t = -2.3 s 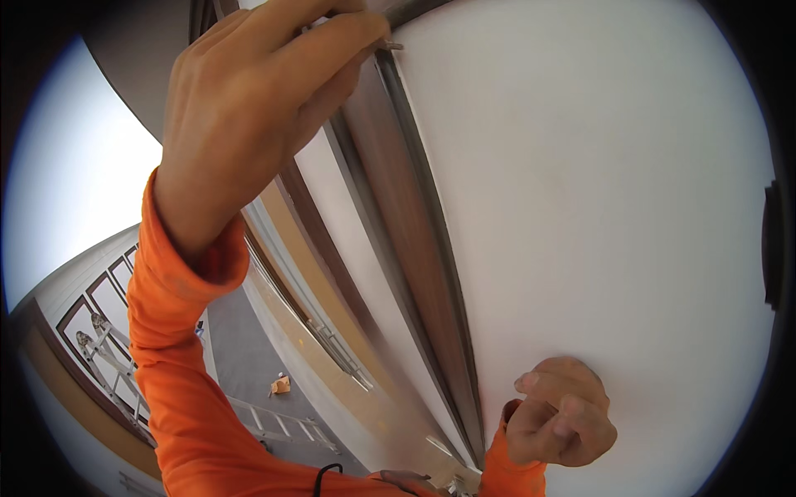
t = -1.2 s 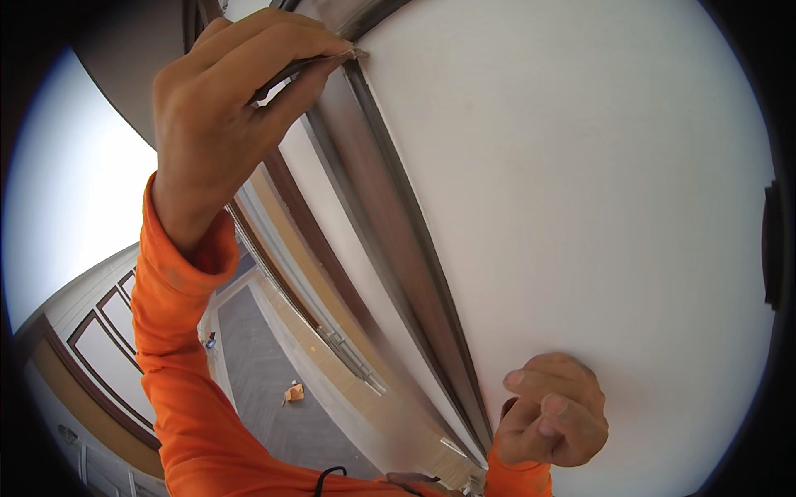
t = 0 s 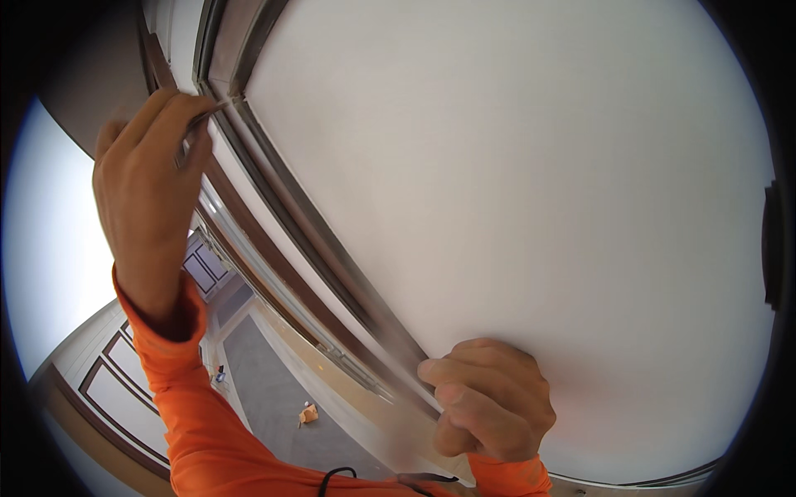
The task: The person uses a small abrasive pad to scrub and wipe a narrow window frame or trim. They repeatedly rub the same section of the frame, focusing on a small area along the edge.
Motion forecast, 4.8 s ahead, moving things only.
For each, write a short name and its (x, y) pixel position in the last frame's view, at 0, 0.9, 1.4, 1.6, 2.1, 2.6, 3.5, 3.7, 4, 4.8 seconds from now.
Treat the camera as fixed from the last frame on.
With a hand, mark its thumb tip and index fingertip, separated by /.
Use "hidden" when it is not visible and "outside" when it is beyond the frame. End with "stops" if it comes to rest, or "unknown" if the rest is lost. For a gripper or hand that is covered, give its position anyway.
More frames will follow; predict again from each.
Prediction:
folded brown sandpaper: (199, 121) (158, 131) (170, 154) (224, 216) (384, 327) (416, 365) (376, 354) (399, 359) (405, 363) (403, 373)
left hand: (194, 124)/(199, 106) (171, 128)/(165, 115) (186, 143)/(178, 118) (230, 212)/(236, 182) (393, 330)/(406, 313) (434, 357)/(432, 352) (371, 360)/(388, 338) (396, 363)/(413, 347) (400, 367)/(421, 355) (395, 375)/(422, 364)
right hand: (444, 382)/(445, 384) (469, 391)/(462, 386) (485, 390)/(477, 374) (489, 360)/(480, 359) (466, 259)/(442, 236) (302, 68)/(276, 74) (352, 148)/(311, 100) (343, 140)/(320, 93) (334, 130)/(312, 82) (318, 136)/(299, 79)

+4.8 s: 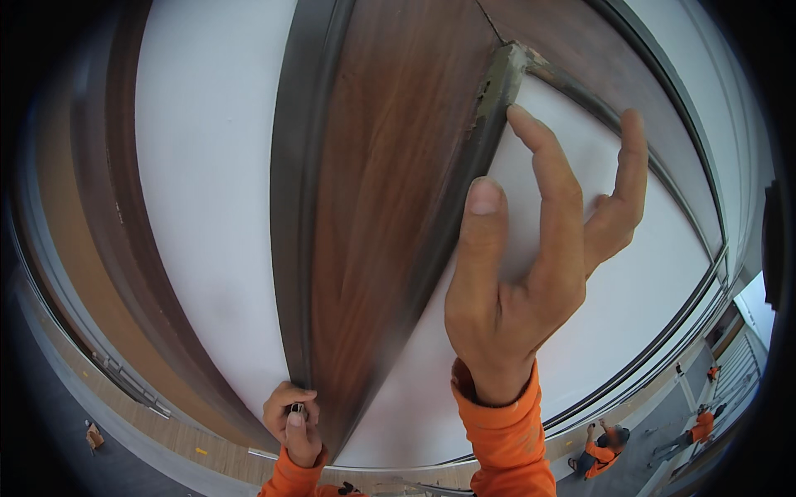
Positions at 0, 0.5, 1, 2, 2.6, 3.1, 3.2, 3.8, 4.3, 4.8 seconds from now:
folded brown sandpaper: (296, 409) (296, 413) (294, 413) (300, 415) (301, 414) (304, 419) (307, 420) (308, 421) (314, 426) (306, 419)
left hand: (294, 414)/(308, 395) (293, 419)/(306, 400) (291, 418)/(307, 401) (301, 420)/(315, 401) (302, 418)/(315, 398) (307, 422)/(319, 405) (309, 423)/(322, 406) (310, 424)/(323, 409) (316, 426)/(328, 412) (309, 418)/(320, 406)
right hand: (491, 184)/(520, 125) (482, 201)/(513, 139) (472, 210)/(504, 135) (483, 201)/(522, 132) (533, 123)/(543, 77) (540, 109)/(540, 80) (543, 114)/(542, 90) (551, 120)/(554, 99) (563, 106)/(565, 91) (540, 111)/(536, 89)

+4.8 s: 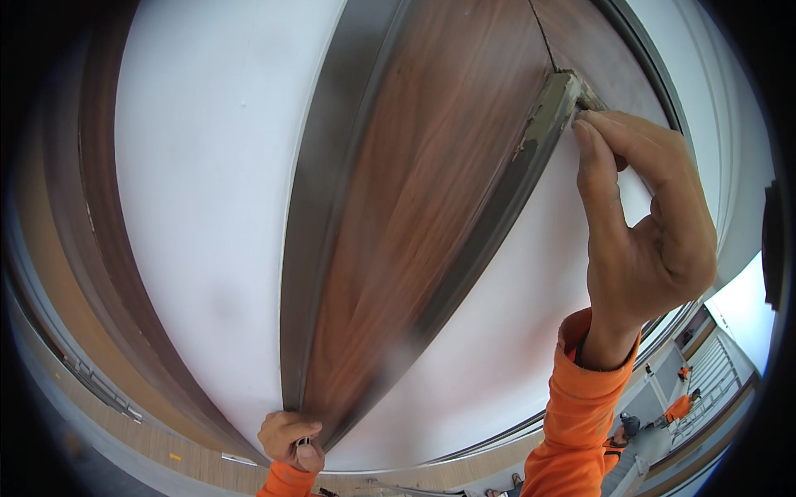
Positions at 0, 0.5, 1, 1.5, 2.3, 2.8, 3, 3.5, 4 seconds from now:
left hand: (306, 443)/(314, 427) (303, 449)/(309, 425) (304, 447)/(309, 424) (308, 451)/(310, 428) (312, 448)/(312, 427) (322, 447)/(324, 428) stops
right hand: (592, 136)/(600, 116) (578, 124)/(593, 109) (584, 121)/(594, 100) (587, 114)/(600, 98) (584, 113)/(585, 92) (571, 102)/(556, 93) (570, 115)/(563, 114) (583, 141)/(586, 124) (572, 135)/(575, 112)

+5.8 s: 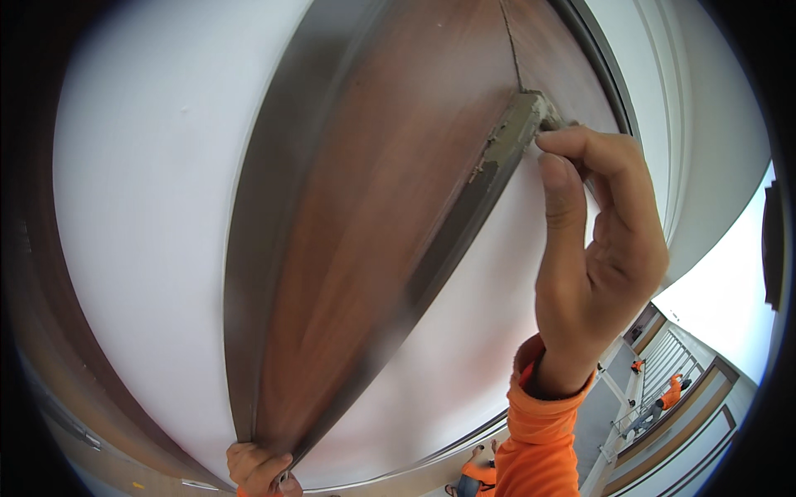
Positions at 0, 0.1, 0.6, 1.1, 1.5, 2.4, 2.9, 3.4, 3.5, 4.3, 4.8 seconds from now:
folded brown sandpaper: (282, 478) (280, 483) outside (276, 485) (278, 484) (278, 488) (277, 495) outside hidden hidden hidden
left hand: (289, 476)/(283, 457) (288, 483)/(277, 465) outside/(270, 496) (287, 483)/(278, 466) (290, 477)/(282, 463) (286, 485)/(277, 470) (282, 491)/(273, 476) outside/(267, 478) (276, 496)/(272, 476) (271, 483)/(273, 468) (220, 491)/(222, 474)
right hand: (548, 158)/(554, 145) (547, 157)/(551, 146) (595, 208)/(607, 210) (543, 149)/(550, 145) (539, 159)/(542, 159) (543, 153)/(539, 150) (561, 118)/(554, 115) (581, 99)/(565, 105) (581, 98)/(563, 100) (547, 136)/(554, 61) (508, 44)/outside

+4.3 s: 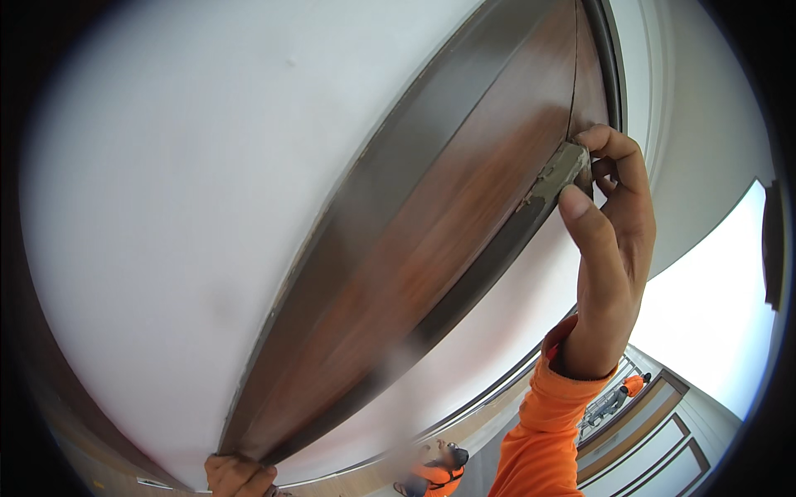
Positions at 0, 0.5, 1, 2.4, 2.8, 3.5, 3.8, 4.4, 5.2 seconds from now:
left hand: (269, 483)/(268, 466) (218, 496)/(218, 478) outside outside outside outside/(274, 481) (284, 493)/(275, 476) (290, 493)/(289, 482) (431, 374)/(436, 356)
right hand: (568, 198)/(581, 132) (583, 148)/(569, 81) (635, 179)/(617, 116) (639, 217)/(643, 179) (605, 263)/(640, 179) (538, 255)/(584, 191) (527, 244)/(559, 190) (596, 255)/(575, 241) (531, 314)/(551, 273)

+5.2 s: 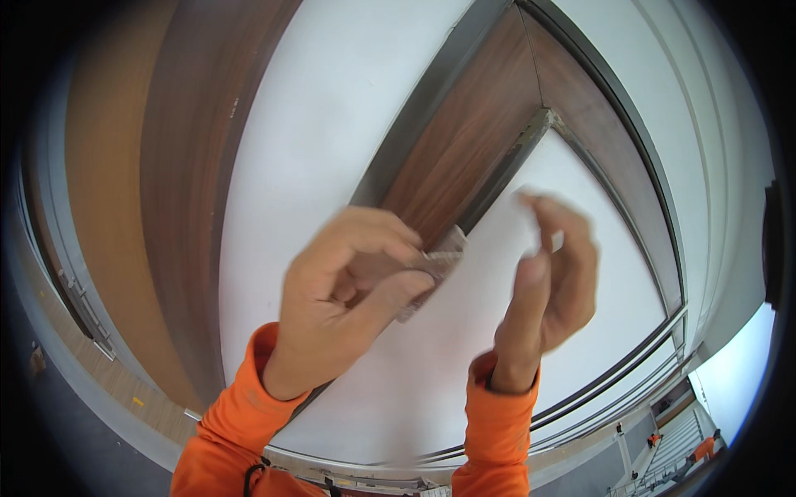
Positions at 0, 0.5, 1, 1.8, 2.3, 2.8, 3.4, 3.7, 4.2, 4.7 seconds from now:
folded brown sandpaper: (429, 267) (468, 329) (509, 76) (515, 85) (506, 98) (522, 99) (534, 92) (530, 85) (532, 90) (524, 118)
left hand: (410, 283)/(406, 256) (461, 361)/(449, 320) (498, 110)/(487, 81) (518, 119)/(503, 62) (493, 139)/(478, 82) (509, 134)/(505, 76) (522, 134)/(508, 70) (532, 131)/(504, 65) (525, 130)/(503, 60) (515, 150)/(497, 75)
right hand: (517, 253)/(535, 212) (513, 335)/(530, 311) (521, 364)/(520, 356) (525, 374)/(519, 370) (514, 378)/(509, 375) (514, 378)/(510, 374) (514, 380)/(509, 375) (509, 381)/(507, 377) (502, 385)/(500, 379) (498, 387)/(496, 382)

